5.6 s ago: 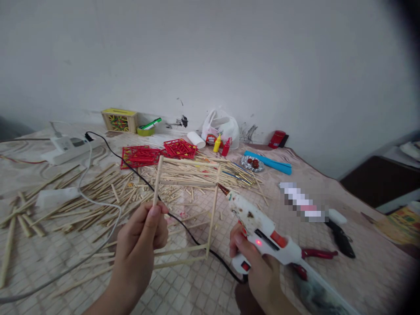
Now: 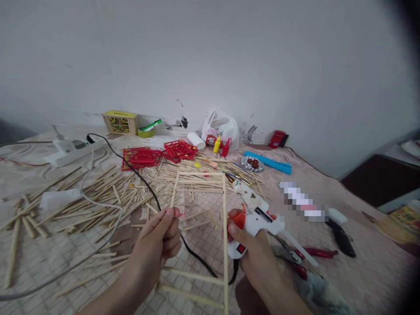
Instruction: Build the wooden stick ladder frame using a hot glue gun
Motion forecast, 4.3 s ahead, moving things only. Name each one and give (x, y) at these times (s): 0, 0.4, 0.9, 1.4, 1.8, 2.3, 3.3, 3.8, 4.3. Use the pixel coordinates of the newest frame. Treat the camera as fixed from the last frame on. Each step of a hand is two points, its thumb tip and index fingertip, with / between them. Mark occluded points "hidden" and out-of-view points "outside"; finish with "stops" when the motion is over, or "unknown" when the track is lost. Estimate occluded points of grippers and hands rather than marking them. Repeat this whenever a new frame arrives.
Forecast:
wooden stick ladder frame: (198, 229) (201, 235) (199, 228) (201, 218) (205, 223) (213, 227) (218, 213) (220, 212) (223, 210)
white hot glue gun: (257, 214) (255, 212) (255, 212) (258, 208) (259, 206) (259, 203) (266, 199) (267, 198) (270, 198)
left hand: (179, 208)/(178, 219) (184, 214)/(180, 226) (180, 213)/(179, 226) (177, 212)/(184, 219) (179, 210)/(179, 206) (179, 222)/(190, 214) (184, 211)/(188, 206) (186, 218)/(181, 236) (178, 207)/(175, 222)
right hand: (229, 225)/(229, 219) (227, 222)/(228, 217) (225, 221)/(229, 214) (230, 218)/(232, 211) (232, 214)/(235, 211) (237, 210)/(239, 210) (244, 207)/(245, 205) (245, 206)/(246, 207) (248, 204)/(248, 205)

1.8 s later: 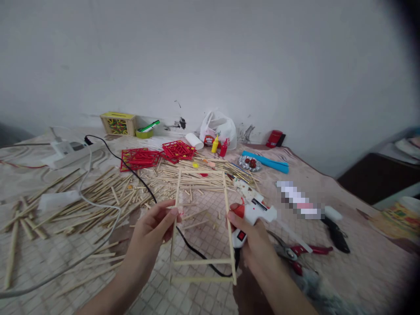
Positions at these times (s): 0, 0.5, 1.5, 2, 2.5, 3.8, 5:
wooden stick ladder frame: (203, 221) (210, 225) (215, 212) (217, 211) (220, 209) (213, 210) (210, 216)
white hot glue gun: (255, 205) (254, 202) (261, 198) (262, 196) (265, 196) (261, 197) (258, 199)
left hand: (177, 210)/(177, 206) (177, 222)/(187, 213) (182, 210)/(186, 206) (184, 217)/(179, 234) (176, 206)/(173, 221) (185, 223)/(186, 229) (187, 225)/(184, 239)
right hand: (229, 213)/(232, 210) (234, 209)/(236, 209) (240, 206)/(241, 204) (241, 205)/(243, 205) (244, 203)/(245, 204) (236, 207)/(241, 202) (232, 208)/(237, 202)

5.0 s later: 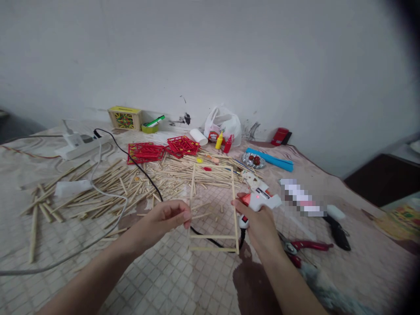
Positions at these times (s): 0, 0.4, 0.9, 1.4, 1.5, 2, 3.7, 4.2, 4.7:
wooden stick ladder frame: (213, 207) (216, 204) (214, 204) (207, 213) (206, 214) (207, 214) (185, 236) (191, 231) (196, 235)
white hot glue gun: (261, 193) (261, 194) (263, 194) (263, 204) (262, 204) (254, 202) (307, 198) (297, 211) (270, 230)
left hand: (191, 215)/(188, 227) (182, 203)/(180, 207) (185, 198)/(190, 199) (185, 202)/(190, 208) (185, 202)/(189, 212) (193, 207)/(195, 210) (140, 222)/(222, 225) (152, 217)/(228, 232) (166, 227)/(235, 237)
right hand: (234, 201)/(240, 196) (234, 200)/(239, 196) (236, 202)/(240, 195) (232, 215)/(233, 204) (230, 217)/(231, 207) (229, 217)/(228, 209) (275, 190)/(276, 189) (260, 209)/(260, 200) (241, 227)/(244, 228)

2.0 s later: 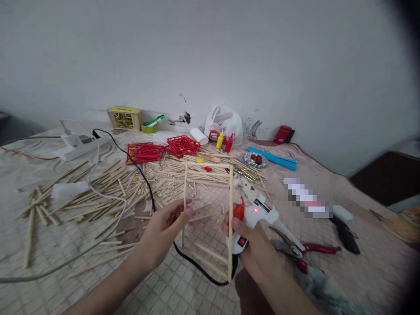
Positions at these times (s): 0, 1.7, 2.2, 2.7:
wooden stick ladder frame: (207, 217) (183, 243) (190, 237) (196, 242)
white hot glue gun: (257, 205) (316, 200) (305, 215) (276, 235)
left hand: (193, 210)/(195, 213) (133, 229)/(224, 230) (147, 222)/(229, 238) (162, 233)/(238, 243)
right hand: (231, 220)/(230, 211) (280, 192)/(280, 191) (265, 212)/(264, 202) (244, 232)/(247, 232)

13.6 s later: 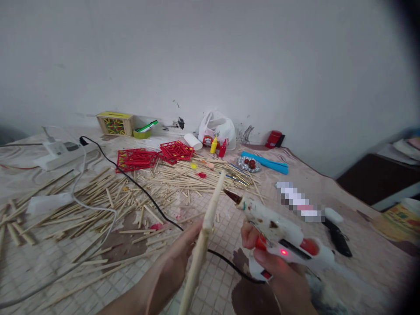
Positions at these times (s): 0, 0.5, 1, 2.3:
wooden stick ladder frame: (203, 241) (172, 241) (145, 233) (155, 248)
white hot glue gun: (283, 237) (283, 221) (236, 209) (236, 249)
left hand: (189, 236)/(209, 222) (184, 238)/(201, 224) (74, 252)/(189, 208) outside/(198, 231)
right hand: (257, 248)/(249, 250) (259, 233)/(253, 231) (227, 208)/(218, 218) (245, 202)/(242, 200)

